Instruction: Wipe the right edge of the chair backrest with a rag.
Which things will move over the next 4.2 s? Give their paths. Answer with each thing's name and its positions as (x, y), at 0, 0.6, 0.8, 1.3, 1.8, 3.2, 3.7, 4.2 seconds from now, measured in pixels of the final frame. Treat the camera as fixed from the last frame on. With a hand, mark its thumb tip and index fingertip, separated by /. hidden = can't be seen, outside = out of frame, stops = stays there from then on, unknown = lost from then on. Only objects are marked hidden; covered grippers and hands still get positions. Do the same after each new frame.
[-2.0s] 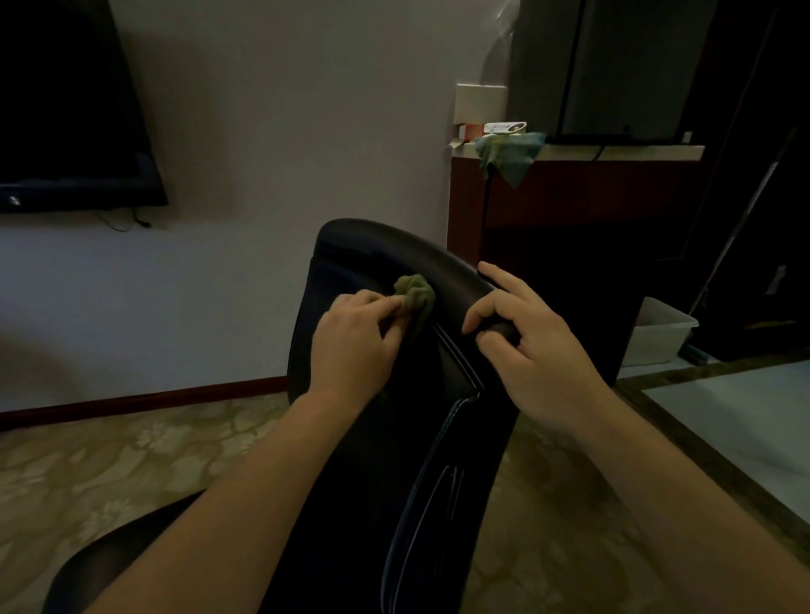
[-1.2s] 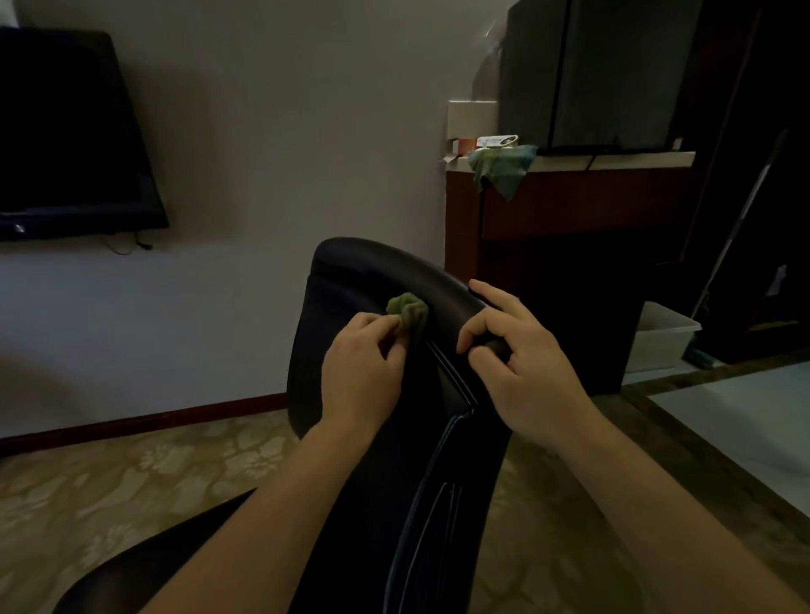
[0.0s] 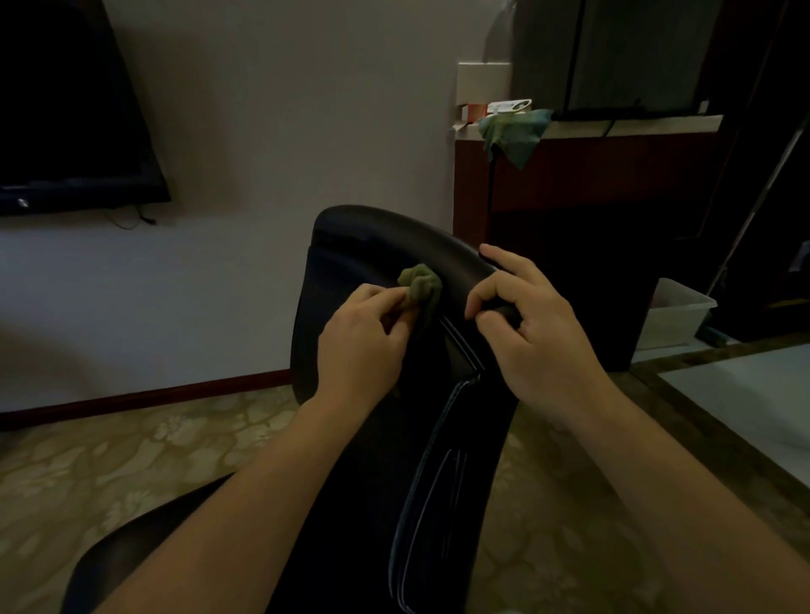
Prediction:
olive green rag: (421, 286) (429, 293) (415, 283) (424, 289) (431, 297) (470, 336) (475, 340) (467, 334)
left hand: (414, 302)/(413, 289) (421, 312)/(424, 298) (411, 298)/(413, 288) (422, 301)/(424, 291) (425, 310)/(430, 298) (465, 358)/(467, 338) (472, 365)/(474, 344) (460, 353)/(464, 330)
right hand: (475, 310)/(463, 323) (475, 312)/(465, 323) (477, 312)/(467, 323) (476, 307)/(463, 319) (493, 314)/(498, 255) (497, 328)/(502, 260) (503, 328)/(509, 261) (504, 331)/(513, 259)

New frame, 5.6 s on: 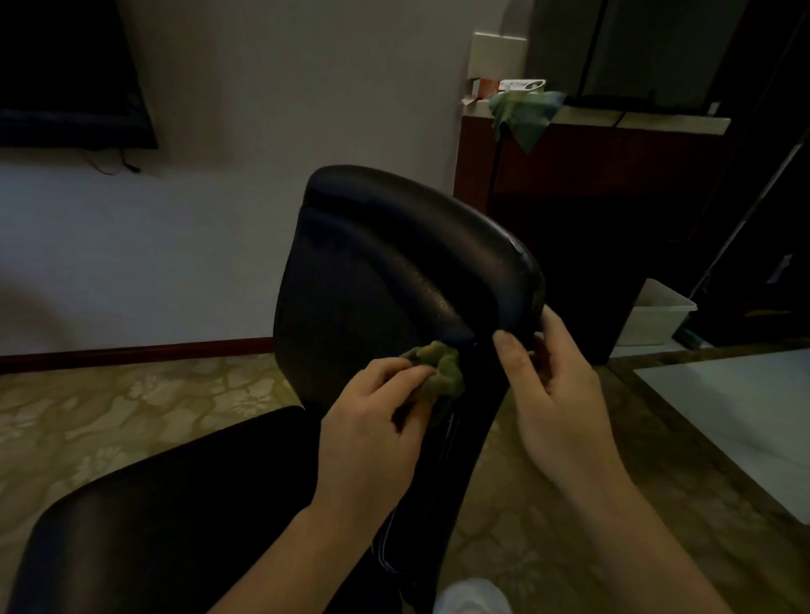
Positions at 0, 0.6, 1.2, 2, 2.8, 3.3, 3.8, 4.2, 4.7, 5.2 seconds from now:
olive green rag: (438, 368) (434, 371) (425, 380) (407, 395) (403, 410) (393, 399) (431, 382) (431, 377) (409, 411) (403, 437)
left hand: (432, 389)/(434, 362) (422, 392)/(426, 362) (416, 399)/(420, 370) (398, 417)/(406, 387) (395, 430)/(399, 400) (384, 416)/(394, 386) (404, 401)/(421, 376) (410, 401)/(424, 367) (387, 431)/(401, 401) (381, 457)/(394, 425)
right hand: (503, 336)/(507, 289) (496, 356)/(487, 332) (473, 364)/(475, 350) (471, 400)/(477, 347) (473, 421)/(497, 347) (476, 425)/(497, 350) (476, 425)/(498, 351) (475, 425)/(497, 354) (470, 426)/(486, 363) (467, 434)/(466, 389)

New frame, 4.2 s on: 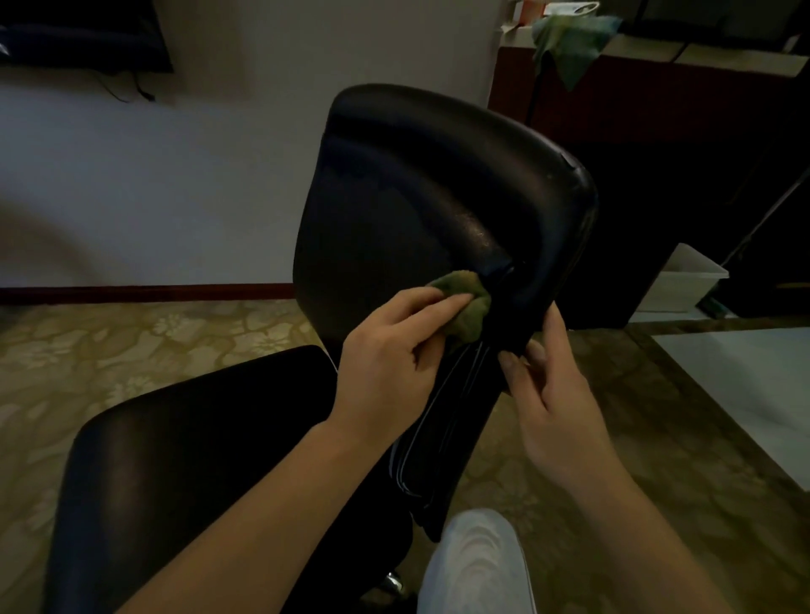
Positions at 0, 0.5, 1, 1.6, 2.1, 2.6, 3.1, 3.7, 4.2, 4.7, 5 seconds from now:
olive green rag: (463, 304) (437, 339) (429, 365) (425, 374) (444, 348) (438, 349) (422, 359) (405, 376) (391, 407) (394, 421) (412, 395)
left hand: (439, 328)/(457, 293) (414, 357)/(429, 329) (406, 383)/(421, 352) (407, 395)/(420, 364) (424, 367)/(436, 336) (418, 372)/(431, 337) (403, 379)/(419, 349) (389, 392)/(406, 363) (376, 417)/(394, 388) (377, 431)/(396, 411) (394, 408)/(412, 382)
right hand: (505, 353)/(536, 282) (500, 355)/(522, 293) (496, 363)/(497, 320) (488, 378)/(492, 333) (490, 383)/(490, 343) (491, 384)/(492, 342) (489, 385)/(491, 344) (481, 390)/(490, 345) (482, 391)/(489, 348) (482, 391)/(485, 360) (483, 393)/(487, 360)

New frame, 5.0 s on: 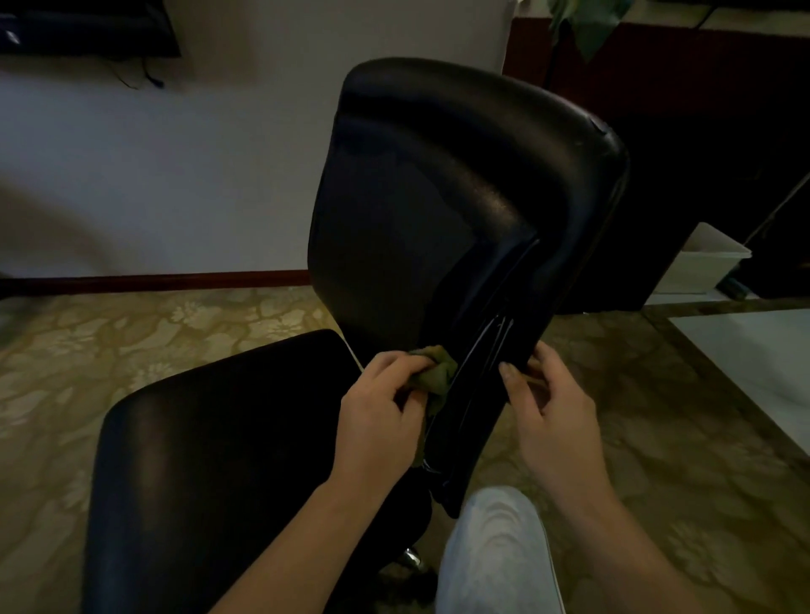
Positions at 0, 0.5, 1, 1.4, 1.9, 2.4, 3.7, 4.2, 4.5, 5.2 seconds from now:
olive green rag: (434, 372) (426, 386) (394, 417) (415, 434) (412, 428) (404, 446) (384, 490) (452, 336) (483, 341) (469, 361)
left hand: (416, 385)/(434, 359) (406, 402)/(422, 376) (385, 438)/(399, 411) (404, 452)/(416, 419) (405, 449)/(414, 416) (398, 463)/(404, 437) (383, 494)/(389, 473) (458, 340)/(452, 316) (502, 335)/(491, 316) (482, 356)/(483, 335)
right hand: (506, 369)/(509, 337) (470, 369)/(491, 355) (448, 367)/(492, 354) (446, 378)/(492, 356) (454, 383)/(494, 357) (457, 391)/(493, 358) (500, 377)/(504, 336) (515, 358)/(530, 304) (517, 369)/(533, 311) (516, 368)/(533, 310)

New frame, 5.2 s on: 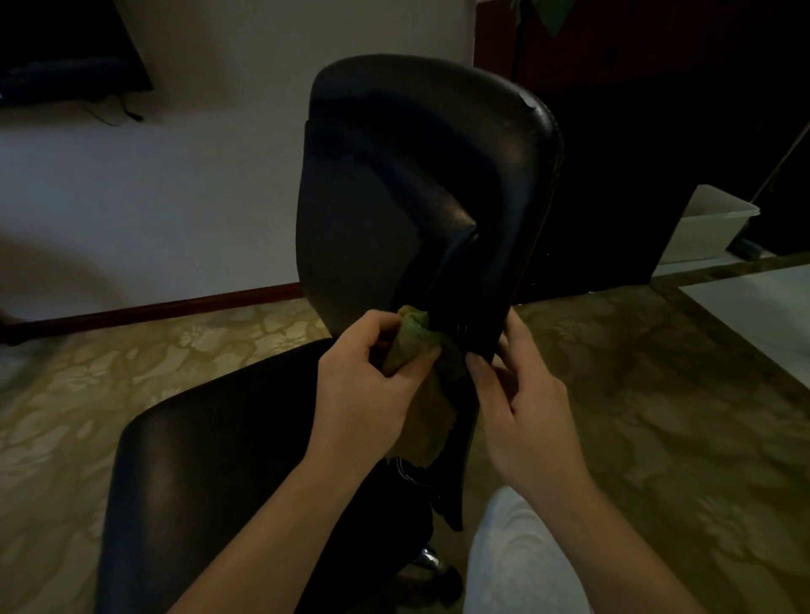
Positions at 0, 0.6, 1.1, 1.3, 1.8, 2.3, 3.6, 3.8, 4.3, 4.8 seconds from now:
olive green rag: (421, 354) (410, 365) (411, 375) (414, 357) (407, 386) (403, 408) (399, 413) (395, 411) (393, 433) (395, 436)
left hand: (436, 348)/(432, 326) (425, 360)/(419, 343) (426, 370)/(420, 353) (431, 353)/(422, 334) (421, 381)/(415, 363) (411, 403)/(411, 382) (405, 410)/(407, 387) (403, 405)/(403, 386) (400, 427)/(399, 406) (399, 434)/(400, 412)
right hand: (473, 356)/(486, 295) (471, 359)/(486, 298) (472, 359)/(489, 299) (472, 360)/(487, 298) (472, 357)/(491, 296) (472, 360)/(490, 302) (466, 382)/(476, 327) stops

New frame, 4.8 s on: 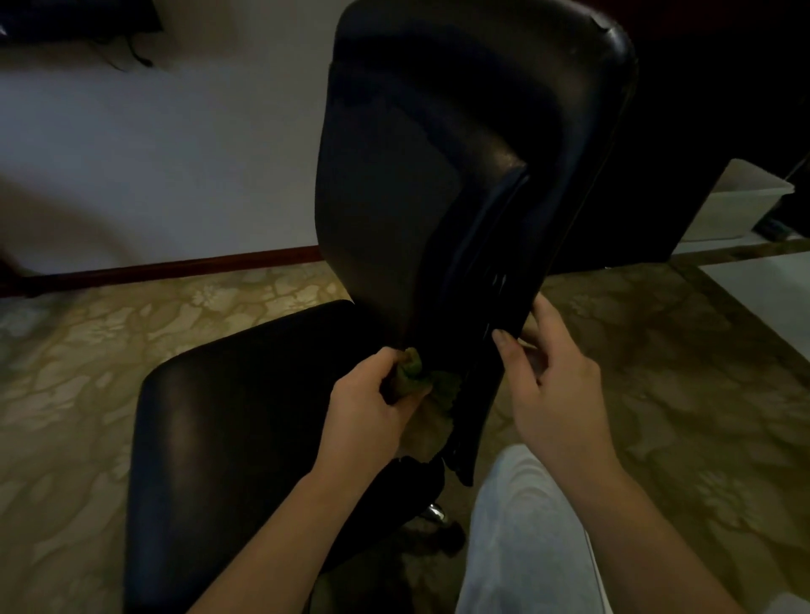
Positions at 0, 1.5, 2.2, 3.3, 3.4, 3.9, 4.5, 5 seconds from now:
olive green rag: (421, 387) (413, 387) (419, 413) (413, 412) (417, 394) (421, 419) (415, 425) (421, 459)
left hand: (426, 386)/(427, 364) (408, 391)/(410, 366) (416, 429)/(424, 408) (407, 415)/(408, 396) (409, 401)/(410, 381) (412, 429)/(414, 407) (403, 439)/(405, 418) (411, 473)/(420, 456)
right hand: (503, 337)/(515, 284) (501, 338)/(513, 286) (501, 337)/(516, 284) (489, 351)/(496, 308) (482, 365)/(486, 327) (483, 372)/(487, 334) (478, 410)/(484, 364) (479, 409)/(484, 363)

